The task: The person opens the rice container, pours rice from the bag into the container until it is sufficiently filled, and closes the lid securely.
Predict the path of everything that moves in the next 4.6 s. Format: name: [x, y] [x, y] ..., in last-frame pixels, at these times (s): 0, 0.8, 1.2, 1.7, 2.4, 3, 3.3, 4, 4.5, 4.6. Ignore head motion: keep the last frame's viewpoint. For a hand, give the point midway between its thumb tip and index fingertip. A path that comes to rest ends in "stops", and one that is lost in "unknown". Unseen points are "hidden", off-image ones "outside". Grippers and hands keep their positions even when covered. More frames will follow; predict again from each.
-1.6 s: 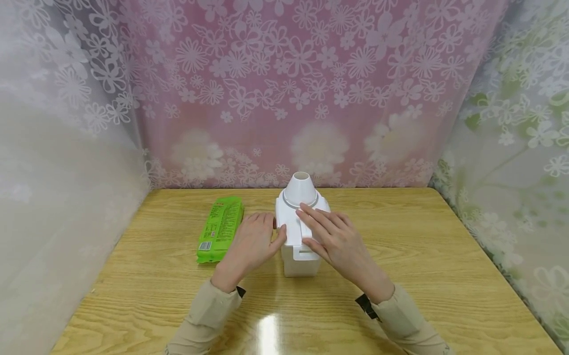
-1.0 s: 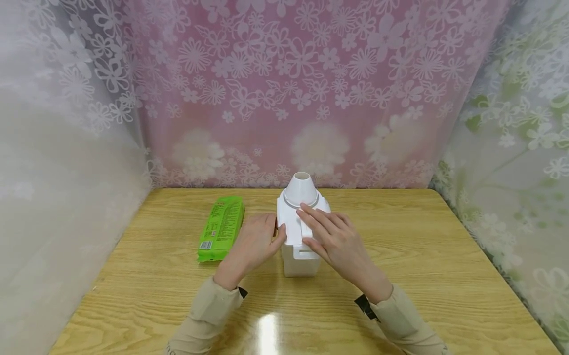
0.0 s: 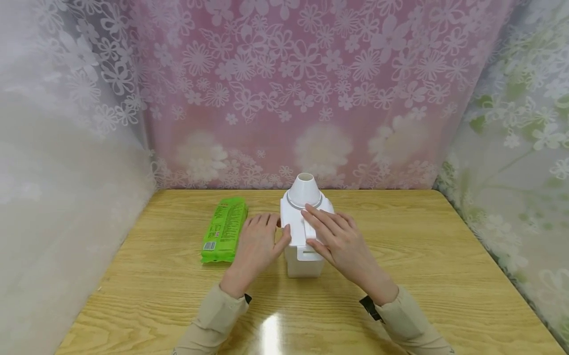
left hand: [290, 226] [301, 223] stops
right hand: [311, 227] [312, 227] [312, 226] [312, 227] [337, 224] stops

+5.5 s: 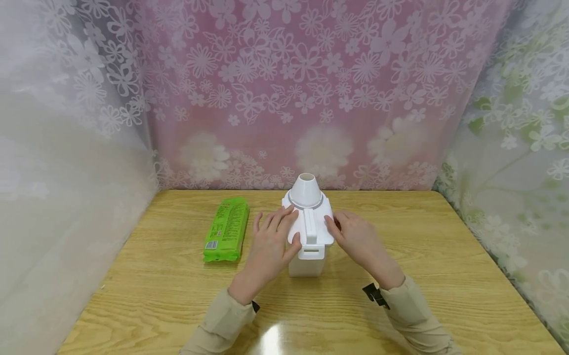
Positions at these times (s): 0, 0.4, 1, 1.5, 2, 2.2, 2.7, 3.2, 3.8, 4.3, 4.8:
left hand: [304, 222] [303, 222] [318, 230] [318, 229] [317, 230] [316, 230] [309, 229] [301, 224] [293, 215] [291, 211] [290, 210]
right hand: [336, 226] [336, 209] [324, 189] [322, 189] [327, 190] [332, 191] [344, 197] [351, 204] [356, 219] [361, 232] [361, 228]

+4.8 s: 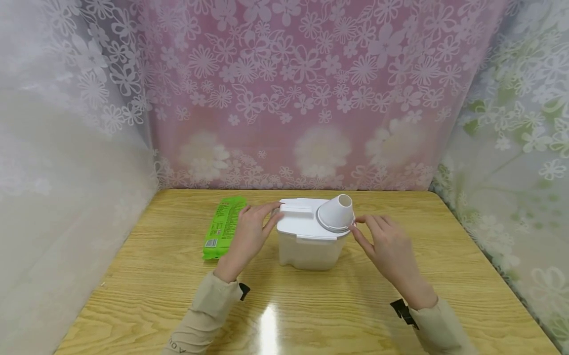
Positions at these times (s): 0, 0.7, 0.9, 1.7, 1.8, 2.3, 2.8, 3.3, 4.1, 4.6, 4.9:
left hand: [289, 209] [287, 210] [282, 208] [285, 224] [285, 225] [286, 226] [286, 227] [287, 217] [295, 215] stops

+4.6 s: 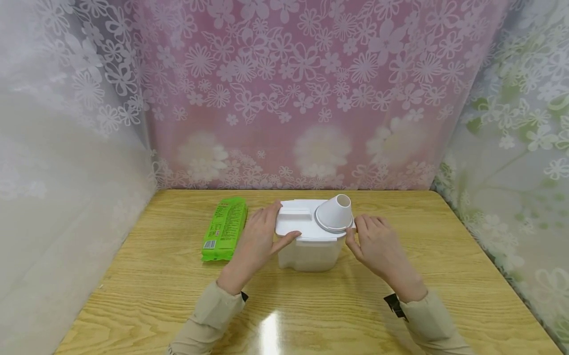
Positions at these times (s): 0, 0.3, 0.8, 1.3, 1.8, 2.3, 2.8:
white plastic rice container with spout lid: [311, 230] [311, 230] [311, 230] [311, 230] [309, 222] [305, 207] [303, 197]
left hand: [296, 219] [297, 219] [296, 218] [289, 224] [287, 216] [285, 200] [284, 189]
right hand: [360, 230] [358, 231] [355, 222] [348, 229] [342, 222] [338, 207] [335, 194]

